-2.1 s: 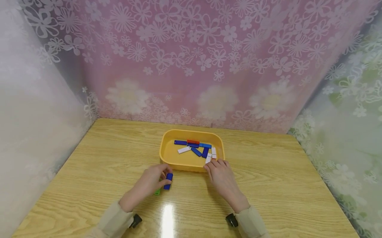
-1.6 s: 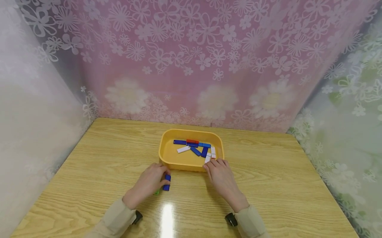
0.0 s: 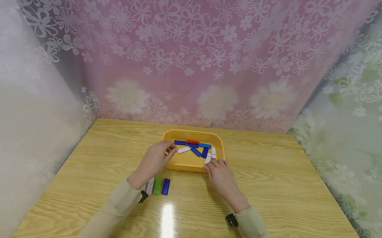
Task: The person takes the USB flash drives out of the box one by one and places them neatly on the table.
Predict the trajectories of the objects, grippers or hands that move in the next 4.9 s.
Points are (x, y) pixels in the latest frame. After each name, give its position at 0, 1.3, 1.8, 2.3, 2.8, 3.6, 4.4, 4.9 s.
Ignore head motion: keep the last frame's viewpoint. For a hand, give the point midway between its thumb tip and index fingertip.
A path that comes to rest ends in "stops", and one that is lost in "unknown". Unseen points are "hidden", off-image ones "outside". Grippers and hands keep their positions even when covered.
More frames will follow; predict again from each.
white USB flash drive: (184, 150) (186, 151) (189, 147) (189, 151) (183, 164) (177, 185) (174, 188) (174, 188)
left hand: (181, 151) (191, 150) (195, 147) (198, 148) (192, 161) (184, 181) (183, 180) (183, 162)

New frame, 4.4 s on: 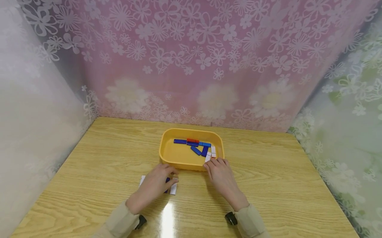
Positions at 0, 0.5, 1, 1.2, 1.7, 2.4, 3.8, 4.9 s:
blue USB flash drive: (180, 141) (180, 141) (180, 141) (183, 143) (182, 147) (182, 148) (184, 168) (183, 186)
left hand: (182, 178) (182, 161) (190, 143) (190, 143) (188, 146) (189, 149) (192, 164) (190, 181)

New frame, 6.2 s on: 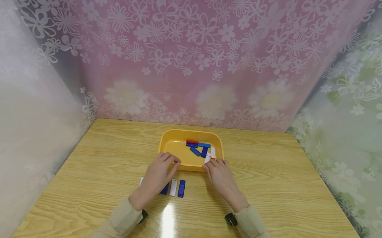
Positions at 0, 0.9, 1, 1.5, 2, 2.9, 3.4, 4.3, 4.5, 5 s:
red USB flash drive: (192, 141) (192, 141) (192, 141) (192, 141) (191, 142) (193, 149) (199, 146) (199, 163) (194, 174) (190, 186)
dark blue USB flash drive: (192, 145) (192, 145) (192, 145) (192, 145) (192, 145) (192, 153) stops
right hand: (209, 166) (208, 167) (208, 166) (207, 147) (196, 143) (197, 150) (201, 146) (202, 161) (197, 171) (193, 184)

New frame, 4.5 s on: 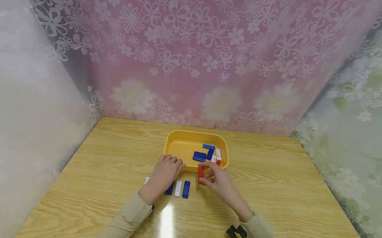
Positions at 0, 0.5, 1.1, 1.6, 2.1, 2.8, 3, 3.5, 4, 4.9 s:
red USB flash drive: (201, 175) (196, 187) (194, 189) stops
right hand: (203, 172) (198, 185) (197, 187) (197, 186) (200, 177) (203, 155) (201, 156) (200, 157) (200, 158) (203, 150)

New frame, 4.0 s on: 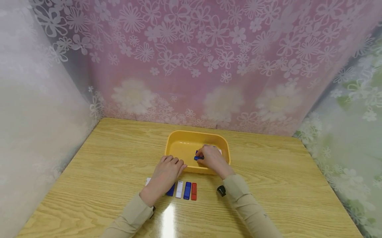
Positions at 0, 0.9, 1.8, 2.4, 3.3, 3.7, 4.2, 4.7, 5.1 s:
rounded blue USB flash drive: (199, 158) (202, 155) (203, 180) (202, 189) stops
right hand: (201, 158) (204, 151) (206, 176) (204, 186) (204, 184) (207, 174) (209, 156) (205, 150) (203, 152)

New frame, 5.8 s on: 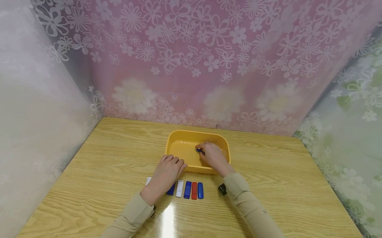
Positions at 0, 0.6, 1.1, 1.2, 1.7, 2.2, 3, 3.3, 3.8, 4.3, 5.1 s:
dark blue USB flash drive: (200, 151) (203, 147) (206, 152) (207, 154) (209, 166) (209, 181) (209, 188) (208, 189) stops
right hand: (203, 150) (203, 145) (208, 147) (209, 149) (212, 162) (212, 176) (212, 185) (212, 185) (213, 185) (213, 174) (213, 152)

